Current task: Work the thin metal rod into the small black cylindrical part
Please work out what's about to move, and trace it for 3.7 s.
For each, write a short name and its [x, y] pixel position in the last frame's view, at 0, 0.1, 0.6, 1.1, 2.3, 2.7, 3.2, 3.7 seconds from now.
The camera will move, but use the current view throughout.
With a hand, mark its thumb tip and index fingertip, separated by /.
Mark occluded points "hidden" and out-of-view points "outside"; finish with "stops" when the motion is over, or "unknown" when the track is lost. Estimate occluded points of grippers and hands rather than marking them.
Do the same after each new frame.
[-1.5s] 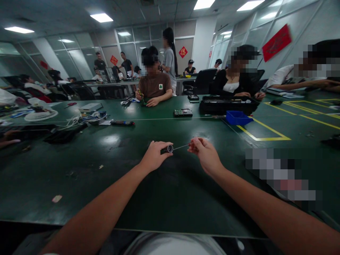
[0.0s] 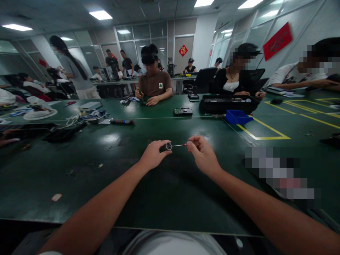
right hand: [188, 142]/[187, 140] [189, 139]/[188, 141] [191, 138]/[189, 141] [188, 141]/[187, 142] [189, 140]/[188, 141] [194, 138]/[191, 139] stops

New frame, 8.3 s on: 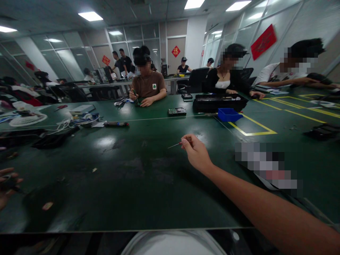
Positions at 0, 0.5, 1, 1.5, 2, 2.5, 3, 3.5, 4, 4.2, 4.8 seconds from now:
small black cylinder with silver rim: hidden hidden [28, 172] [107, 138] [161, 148] [161, 148] [160, 147] [160, 148] [160, 148] [160, 149] [163, 148]
right hand: [183, 139]/[181, 141] [183, 139]/[181, 141] [182, 140]/[180, 141] [179, 143]/[177, 140] [180, 143]/[180, 147] [179, 143]/[177, 141] [181, 141]/[179, 141] [180, 139]/[182, 147] [177, 143]/[180, 149] [178, 144]/[176, 143] [186, 136]/[184, 139]

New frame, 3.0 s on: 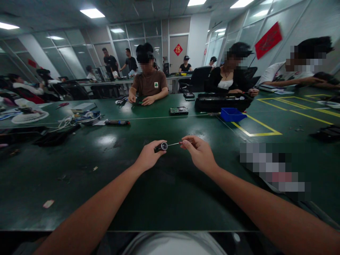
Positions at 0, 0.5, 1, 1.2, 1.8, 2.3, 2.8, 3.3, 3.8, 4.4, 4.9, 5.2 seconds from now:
right hand: [183, 140]/[181, 141] [182, 138]/[184, 147] [179, 143]/[182, 148] [180, 144]/[178, 142] [189, 136]/[186, 139] [187, 137]/[185, 139] [186, 137]/[185, 139] [184, 142]/[180, 144] [184, 140]/[180, 143] [189, 134]/[188, 139] [185, 138]/[184, 140] [183, 138]/[183, 143]

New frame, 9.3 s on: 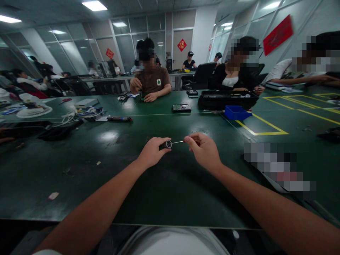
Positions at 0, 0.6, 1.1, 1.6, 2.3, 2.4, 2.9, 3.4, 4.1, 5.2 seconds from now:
right hand: [185, 138]/[186, 142] [185, 139]/[183, 136] [188, 136]/[187, 138] [192, 132]/[189, 136] [186, 141]/[183, 142] [186, 138]/[184, 144] [187, 139]/[184, 140] [192, 131]/[190, 136] [190, 136]/[187, 137] [190, 135]/[187, 138]

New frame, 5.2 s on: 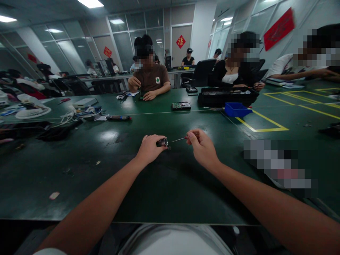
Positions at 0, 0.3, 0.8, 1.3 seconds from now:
small black cylinder with silver rim: [163, 142] [159, 137] [160, 146] [160, 147]
left hand: [166, 147]/[167, 138] [164, 139]/[163, 134] [166, 148]/[165, 147] [165, 148]/[165, 147]

